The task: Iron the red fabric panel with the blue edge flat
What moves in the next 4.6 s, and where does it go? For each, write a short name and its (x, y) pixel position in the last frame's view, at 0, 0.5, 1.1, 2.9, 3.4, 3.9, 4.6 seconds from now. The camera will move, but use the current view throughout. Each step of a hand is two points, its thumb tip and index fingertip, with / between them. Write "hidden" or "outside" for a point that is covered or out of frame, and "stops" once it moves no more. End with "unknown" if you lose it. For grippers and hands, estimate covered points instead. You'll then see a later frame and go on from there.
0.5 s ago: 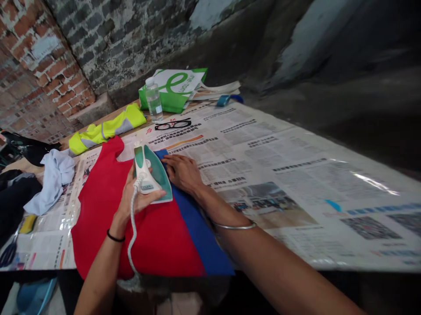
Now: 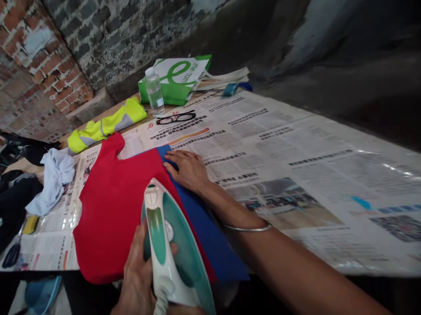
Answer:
white and teal steam iron: (172, 252) (150, 199) (157, 216) (112, 198) (132, 202) (154, 205) (153, 210)
left hand: (189, 308)/(172, 246) (168, 220)/(148, 191) (136, 202)/(145, 188) (88, 190)/(91, 191) unknown
right hand: (167, 163)/(161, 159) (167, 164)/(162, 161) (168, 164)/(162, 162) (161, 161)/(156, 158) (156, 148)/(154, 151) (126, 195)/(127, 177) (133, 193)/(135, 177)

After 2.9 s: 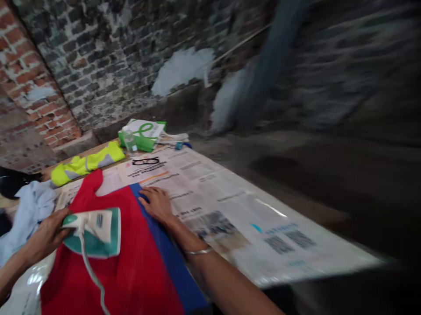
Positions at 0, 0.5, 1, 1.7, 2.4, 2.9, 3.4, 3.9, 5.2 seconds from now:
white and teal steam iron: (93, 231) (112, 234) (131, 238) (131, 245) (127, 283) (102, 267) (129, 216) (134, 245) (90, 245)
right hand: (139, 196)/(135, 192) (134, 184)/(132, 187) (107, 228)/(109, 209) (114, 226)/(116, 209) (104, 263)/(106, 238) (84, 250)/(87, 231) (114, 201)/(119, 193) (116, 225)/(116, 214) (72, 238)/(77, 223)

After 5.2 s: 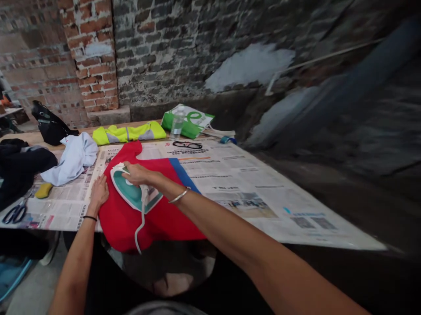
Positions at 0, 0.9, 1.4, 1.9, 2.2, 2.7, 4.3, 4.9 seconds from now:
white and teal steam iron: (135, 187) (175, 175) (182, 204) (163, 184) (171, 203) (165, 198) (152, 212) (171, 186)
left hand: (105, 185)/(107, 177) (113, 187)/(109, 179) (117, 193)/(120, 186) (121, 214)/(116, 200) (122, 215)/(117, 202) (120, 213)/(115, 200) (113, 210)/(107, 197) (115, 210)/(112, 203)
right hand: (124, 177)/(124, 169) (167, 158)/(169, 156) (169, 184)/(166, 176) (154, 167)/(154, 164) (158, 184)/(156, 176) (155, 179)/(153, 173) (139, 199)/(132, 186) (161, 167)/(162, 163)

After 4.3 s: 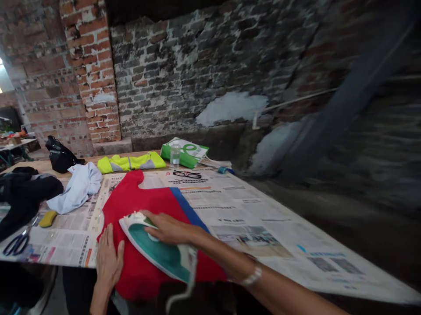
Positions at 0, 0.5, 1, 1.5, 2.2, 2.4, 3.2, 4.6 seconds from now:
white and teal steam iron: (158, 246) (177, 218) (194, 259) (185, 236) (176, 212) (179, 214) (178, 221) hidden
left hand: (118, 242)/(111, 226) (120, 242)/(117, 234) (120, 243)/(112, 227) (114, 239)/(99, 223) (117, 239)/(116, 232) (118, 239)/(114, 231) (120, 238)/(115, 230) (115, 237)/(110, 228)
right hand: (144, 231)/(137, 216) (165, 197)/(166, 194) (176, 231)/(169, 219) unknown

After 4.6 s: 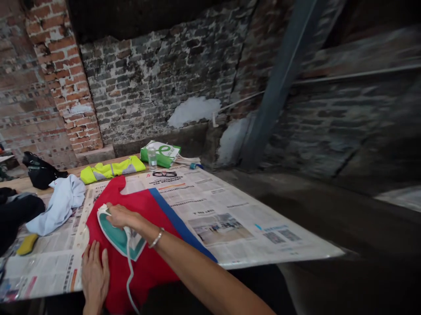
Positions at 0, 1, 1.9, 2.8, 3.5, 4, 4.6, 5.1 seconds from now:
white and teal steam iron: hidden (151, 257) (167, 240) (172, 247) (172, 250) (120, 230) (146, 265) (165, 251)
left hand: (102, 252)/(97, 242) (103, 251)/(99, 242) (112, 250)/(104, 241) (125, 216)/(122, 213) (102, 234)/(102, 225) (94, 232)/(98, 221) (94, 231)/(98, 221) (92, 229)/(96, 219)

